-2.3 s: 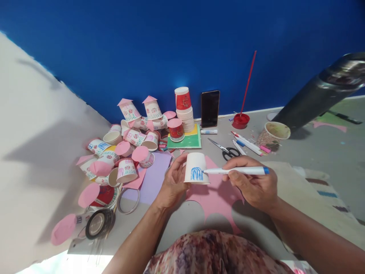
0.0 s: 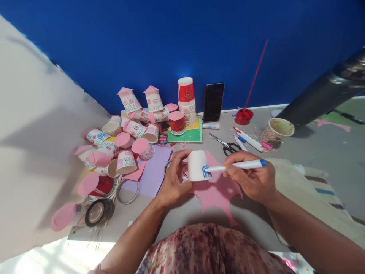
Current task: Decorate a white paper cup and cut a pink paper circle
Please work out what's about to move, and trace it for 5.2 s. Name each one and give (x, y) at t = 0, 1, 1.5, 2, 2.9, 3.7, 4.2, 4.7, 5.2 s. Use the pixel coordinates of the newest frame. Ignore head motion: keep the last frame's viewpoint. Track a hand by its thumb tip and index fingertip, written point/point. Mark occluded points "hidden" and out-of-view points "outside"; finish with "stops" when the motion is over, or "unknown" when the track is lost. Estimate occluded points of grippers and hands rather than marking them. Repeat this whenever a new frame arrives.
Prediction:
white paper cup with blue drawings: (199, 166) (199, 166) (200, 165) (200, 163) (193, 161) (199, 166) stops
white marker with blue end: (236, 166) (239, 170) (240, 150) (218, 153) (232, 151) (231, 158) stops
left hand: (199, 182)/(193, 154) (197, 182)/(193, 154) (200, 181)/(193, 152) (201, 185)/(190, 147) (185, 176)/(189, 148) (190, 179)/(195, 153) (191, 181)/(196, 154) stops
right hand: (224, 164)/(224, 169) (227, 170)/(226, 175) (230, 152)/(225, 141) (207, 183)/(206, 148) (227, 151)/(221, 149) (223, 157)/(220, 156) stops

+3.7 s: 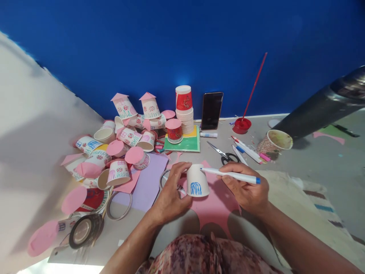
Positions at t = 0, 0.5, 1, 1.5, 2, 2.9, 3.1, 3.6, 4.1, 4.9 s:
white marker with blue end: (232, 175) (231, 176) (233, 176) (231, 176) (231, 176) (234, 176) (234, 177) (234, 177) (237, 175) (239, 177)
left hand: (187, 194)/(193, 167) (188, 195)/(194, 167) (189, 195)/(193, 167) (190, 197)/(194, 168) (190, 197)/(194, 168) (189, 196)/(193, 168) (189, 197)/(194, 168) (190, 198)/(195, 168) (190, 198)/(194, 168) (196, 199)/(193, 168)

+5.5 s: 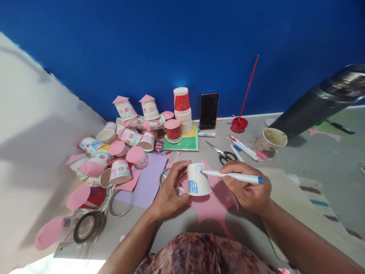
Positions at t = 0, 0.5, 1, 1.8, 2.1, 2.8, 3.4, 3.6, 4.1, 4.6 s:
white paper cup with blue drawings: (198, 180) (200, 181) (199, 180) (200, 181) (200, 181) (201, 182) (194, 172) (195, 172) (214, 186) (201, 192)
white marker with blue end: (233, 176) (230, 177) (235, 174) (234, 174) (236, 173) (233, 176) (225, 174) (223, 173) (223, 166) (223, 165)
left hand: (190, 194)/(191, 166) (191, 195)/(193, 165) (190, 194)/(191, 165) (192, 195)/(193, 166) (192, 195)/(194, 166) (190, 195)/(194, 166) (198, 191)/(182, 164) (198, 196)/(182, 166) (195, 204)/(194, 165) (191, 204)/(201, 170)
right hand: (223, 175)/(221, 175) (221, 176)/(218, 176) (225, 172)/(223, 173) (225, 171)/(222, 174) (226, 170)/(223, 173) (225, 174)/(222, 177) (211, 178)/(212, 172) (212, 175)/(210, 171) (213, 172)/(213, 168) (214, 167)/(210, 164)

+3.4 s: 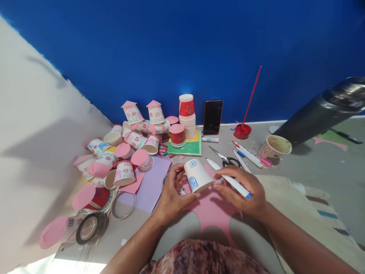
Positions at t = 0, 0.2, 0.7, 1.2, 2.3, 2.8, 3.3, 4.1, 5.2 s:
white paper cup with blue drawings: (198, 176) (199, 176) (218, 191) (205, 197) (193, 180) stops
white marker with blue end: (229, 179) (228, 178) (227, 171) (227, 170) (225, 195) (225, 195) (225, 197) (227, 195) (232, 195)
left hand: (202, 196)/(186, 168) (202, 200)/(186, 169) (199, 209)/(199, 168) (195, 209)/(205, 174) (190, 192)/(190, 167) (189, 193)/(191, 168) (189, 194)/(189, 167) (189, 196)/(192, 168) (195, 193)/(189, 166)
right hand: (215, 182)/(216, 176) (216, 179)/(215, 176) (218, 177)/(217, 173) (218, 171)/(214, 169) (216, 195)/(210, 193) (215, 194)/(210, 193) (215, 196)/(210, 197) (217, 193)/(212, 193) (221, 193)/(216, 193)

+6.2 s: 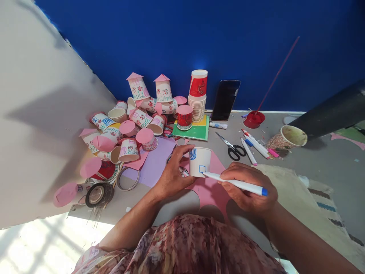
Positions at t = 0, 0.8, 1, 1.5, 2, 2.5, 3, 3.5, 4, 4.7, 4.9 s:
white paper cup with blue drawings: (200, 162) (201, 164) (200, 162) (201, 164) (200, 163) (199, 162) (199, 179) (201, 186) (204, 170) (201, 158) (204, 161)
white marker with blue end: (235, 183) (236, 181) (239, 180) (238, 179) (236, 182) (243, 169) (233, 158) (217, 172) (220, 157) (247, 146) (230, 149)
left hand: (198, 175)/(195, 148) (197, 175)/(197, 149) (198, 175)/(195, 149) (197, 175)/(197, 149) (195, 175)/(196, 149) (198, 175)/(193, 147) (184, 166)/(206, 157) (197, 161)/(212, 178) (198, 188)/(201, 152) (200, 177)/(195, 145) (204, 181)/(198, 147)
right hand: (223, 180)/(220, 181) (223, 178)/(219, 179) (225, 176)/(221, 177) (224, 177)/(222, 176) (223, 178)/(220, 181) (232, 169)/(228, 161) (217, 173)/(218, 158) (207, 217)/(204, 165) (211, 201)/(209, 151) (241, 147)/(234, 141) (218, 184)/(218, 146)

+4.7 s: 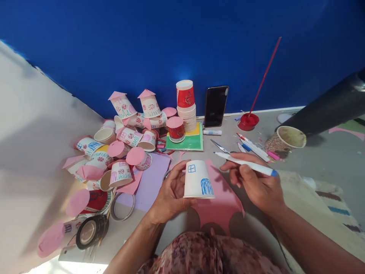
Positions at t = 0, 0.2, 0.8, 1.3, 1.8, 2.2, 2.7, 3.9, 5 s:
white paper cup with blue drawings: (198, 180) (203, 182) (205, 187) (200, 181) (181, 159) (177, 157) (176, 159) (171, 157) (149, 167)
white marker with blue end: (246, 164) (229, 168) (236, 173) (245, 154) (242, 160) (228, 155) (227, 138) (206, 171) (206, 171)
white marker with purple end: (242, 148) (242, 148) (242, 148) (242, 148) (242, 148) hidden hidden (246, 159) (217, 173)
left hand: (201, 205)/(191, 163) (205, 209)/(194, 166) (200, 205)/(195, 168) (205, 202)/(190, 167) (186, 175)/(168, 146) (181, 173)/(166, 147) (179, 175)/(166, 147) (174, 167)/(164, 147) (145, 180)/(142, 158)
right hand: (240, 165)/(232, 157) (221, 212)/(215, 162) (222, 192)/(218, 163) (246, 149)/(235, 151) (239, 153)/(231, 161) (227, 147)/(222, 154) (224, 131)/(222, 139) (243, 158)/(238, 154) (227, 179)/(220, 172)

